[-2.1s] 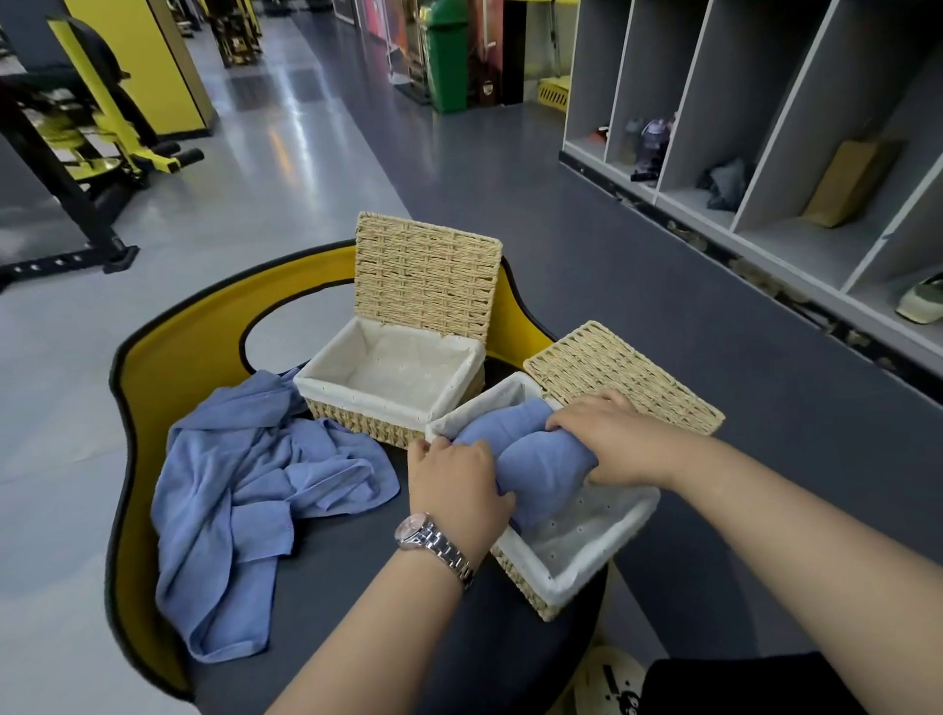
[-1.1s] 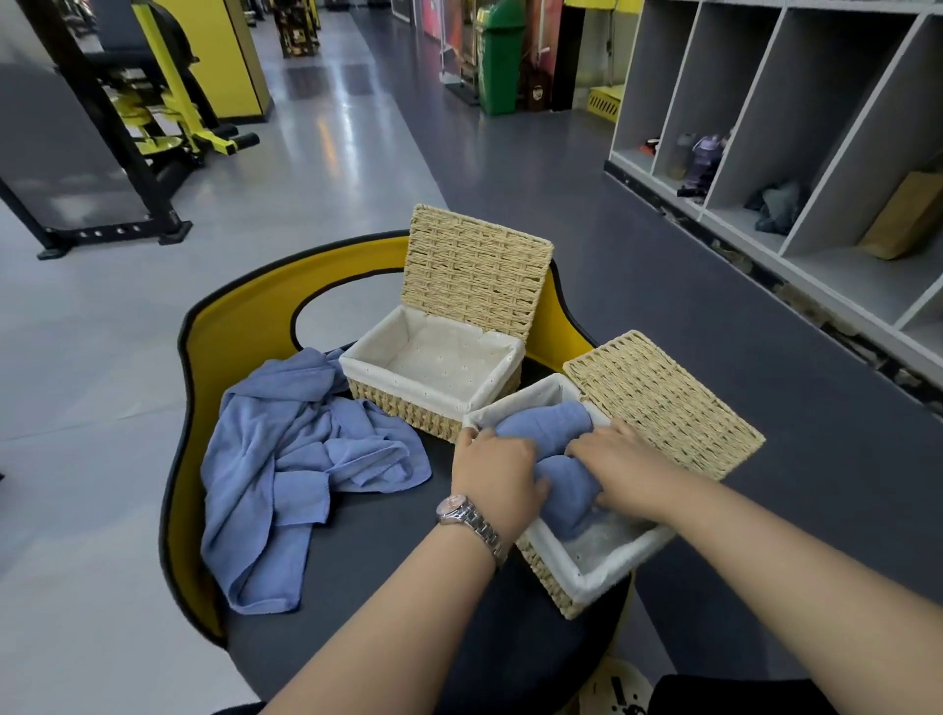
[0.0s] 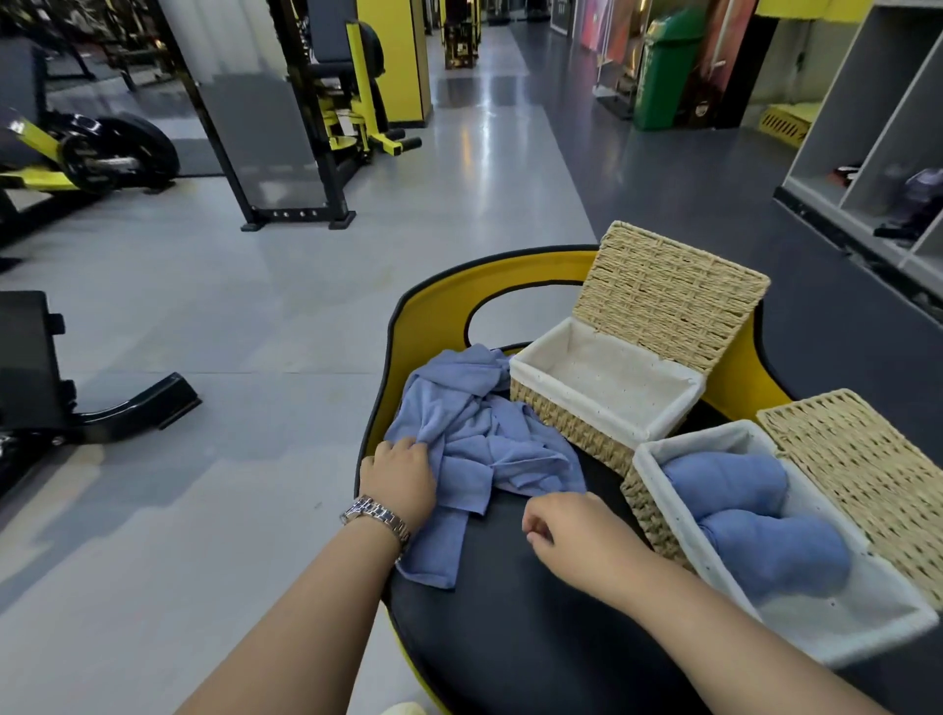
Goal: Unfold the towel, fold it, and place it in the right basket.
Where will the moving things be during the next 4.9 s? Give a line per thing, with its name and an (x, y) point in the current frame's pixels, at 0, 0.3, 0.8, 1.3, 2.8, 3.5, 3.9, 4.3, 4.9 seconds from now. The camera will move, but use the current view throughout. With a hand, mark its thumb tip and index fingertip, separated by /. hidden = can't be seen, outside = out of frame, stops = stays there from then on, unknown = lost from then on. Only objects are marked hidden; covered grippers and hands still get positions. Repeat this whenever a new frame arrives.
blue towel: (439, 472) (491, 482) (517, 545) (523, 557) (600, 439) (587, 483) (576, 490) (583, 521) (579, 495)
left hand: (428, 456)/(425, 452) (493, 478)/(490, 459) (516, 488)/(515, 478) (559, 518)/(535, 530) (427, 341)/(434, 353) (396, 351)/(411, 323) (386, 351)/(409, 326) (405, 400)/(409, 377) (367, 385)/(376, 384)
right hand: (529, 522)/(523, 528) (530, 509)/(527, 477) (590, 569)/(568, 579) (585, 568)/(578, 569) (794, 343)/(791, 303) (793, 403)/(792, 355) (796, 402)/(797, 372) (801, 383)/(798, 363) (802, 386)/(792, 399)

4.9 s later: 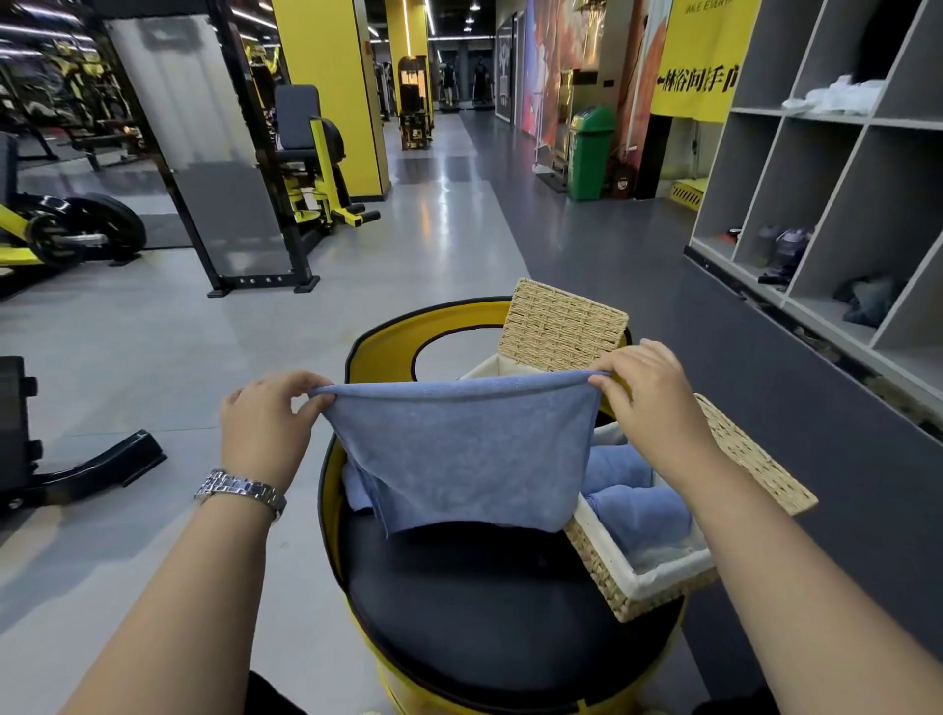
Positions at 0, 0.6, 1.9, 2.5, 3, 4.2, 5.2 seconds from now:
blue towel: (469, 453) (478, 478) (452, 536) (451, 538) (465, 564) (452, 561) (445, 559)
left hand: (325, 392)/(331, 391) (264, 389)/(266, 389) (356, 556)/(371, 553) (389, 579)/(398, 561) (413, 587)/(432, 564) (490, 660)/(521, 616) (423, 491)/(408, 496)
right hand: (597, 372)/(595, 381) (674, 347)/(657, 344) (563, 555)/(554, 560) (556, 569)/(557, 584) (551, 581)/(542, 584) (545, 558)/(537, 552) (428, 530)/(435, 507)

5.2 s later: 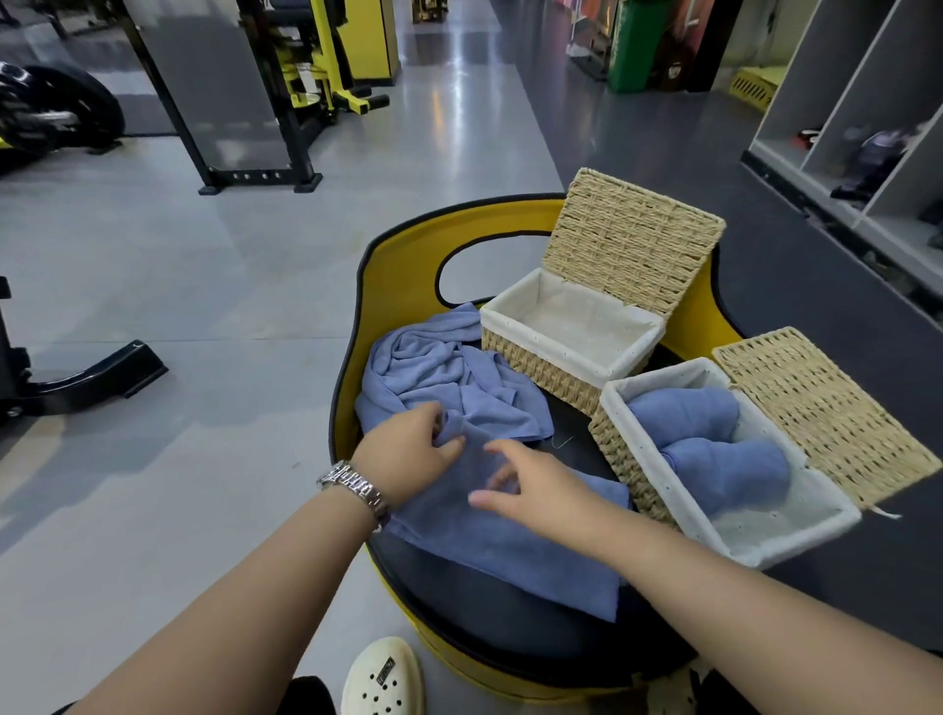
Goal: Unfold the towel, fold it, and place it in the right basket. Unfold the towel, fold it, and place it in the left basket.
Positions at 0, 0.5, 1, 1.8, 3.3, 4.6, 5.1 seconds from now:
blue towel: (486, 519) (566, 524) (562, 528) (522, 539) (537, 554) (540, 320) (538, 328)
left hand: (459, 436)/(440, 441) (515, 505)/(544, 500) (541, 563)/(559, 539) (479, 502)/(467, 474) (507, 575)/(510, 511) (532, 317)/(521, 307) (524, 315)/(519, 316)
right hand: (467, 487)/(473, 456) (606, 465)/(609, 441) (595, 488)/(583, 486) (551, 503)/(546, 451) (580, 570)/(566, 518) (546, 306)/(529, 300) (541, 310)/(527, 304)

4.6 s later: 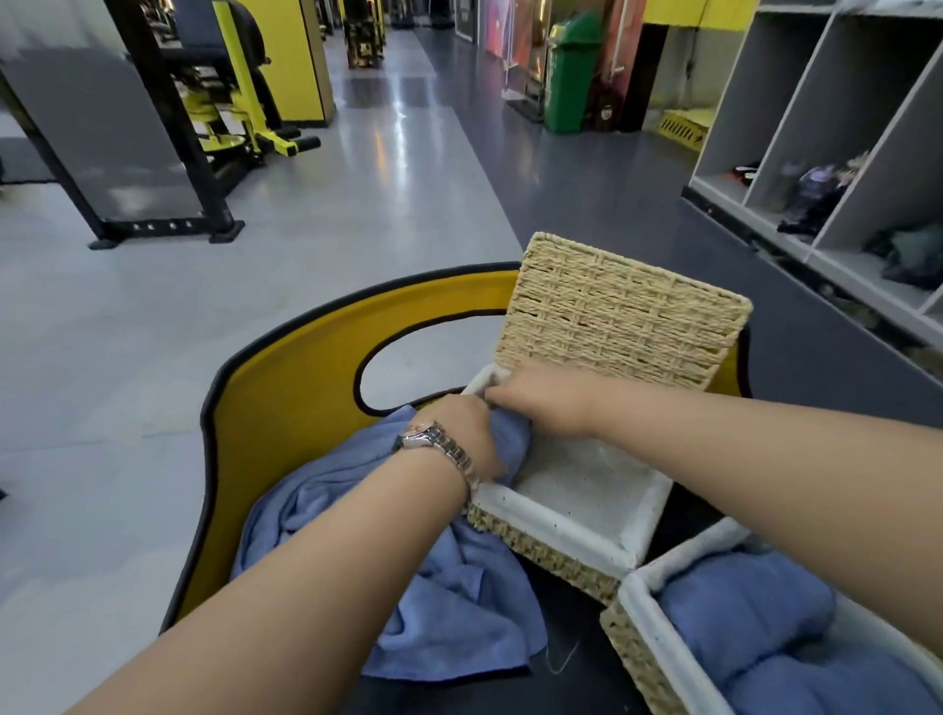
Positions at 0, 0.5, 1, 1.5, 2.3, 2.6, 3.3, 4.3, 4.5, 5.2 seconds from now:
blue towel: (420, 568) (420, 568) (420, 568) (374, 582) outside (610, 703) outside outside outside outside
left hand: (497, 442)/(479, 423) (485, 441)/(477, 437) (276, 547)/(293, 503) (355, 561)/(322, 549) outside outside (298, 697)/(291, 608) outside unknown
right hand: (514, 416)/(490, 407) (508, 423)/(488, 412) (542, 700)/(539, 697) outside/(475, 680) outside/(603, 656) (739, 589)/(636, 626) (824, 569)/(805, 566) outside outside outside

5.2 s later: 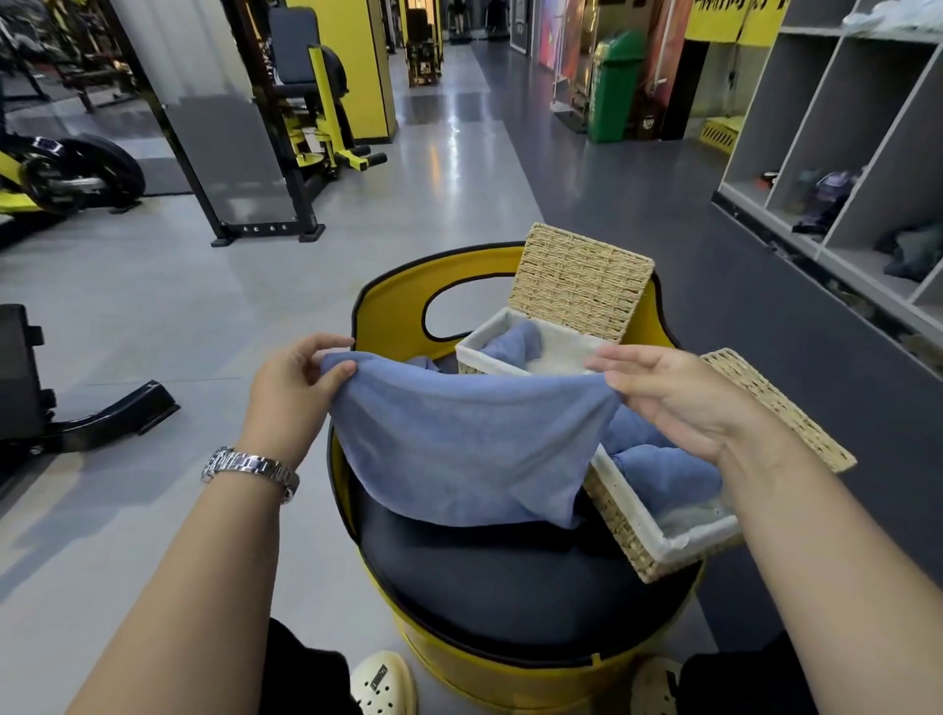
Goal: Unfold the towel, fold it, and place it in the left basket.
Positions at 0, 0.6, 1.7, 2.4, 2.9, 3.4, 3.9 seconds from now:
blue towel: (471, 442) (484, 405) (471, 407) (472, 421) (487, 575) (485, 564) (480, 563)
left hand: (351, 363)/(357, 346) (342, 339)/(352, 325) (325, 335)/(325, 346) (301, 415)/(303, 420) (340, 529)/(337, 529) (417, 516)/(437, 508) (399, 575)/(363, 575)
right hand: (601, 381)/(591, 354) (649, 317)/(639, 312) (630, 323)/(622, 308) (639, 397)/(631, 388) (625, 521)/(620, 524) (566, 569)/(556, 557) (524, 553)/(522, 540)

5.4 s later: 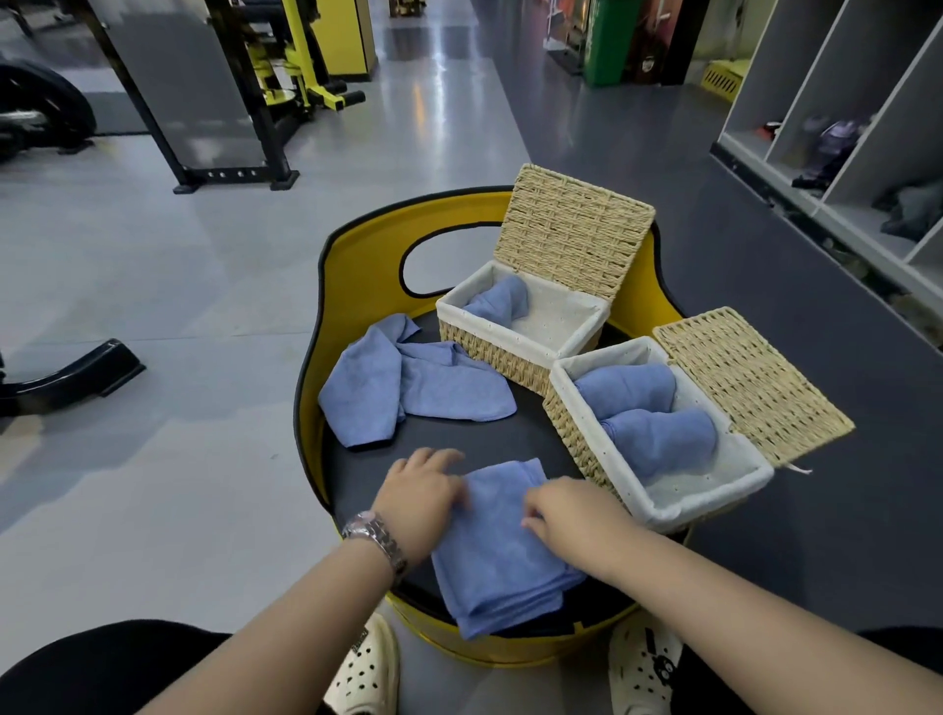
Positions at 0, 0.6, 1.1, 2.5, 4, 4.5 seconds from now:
blue towel: (498, 545) (490, 527) (483, 511) (533, 329) (526, 309) (526, 309)
blue towel: (405, 382) (405, 382) (405, 382) (405, 382) (430, 373) (452, 415)
left hand: (450, 498)/(467, 503) (453, 515)/(436, 487) (428, 506)/(455, 498) (515, 357)/(507, 327) (409, 362)/(401, 335) (443, 397)/(445, 390)
right hand: (519, 510)/(529, 511) (519, 513)/(520, 481) (553, 490)/(529, 489) (578, 316)/(552, 309) (527, 355)/(520, 362) (454, 473)/(482, 390)

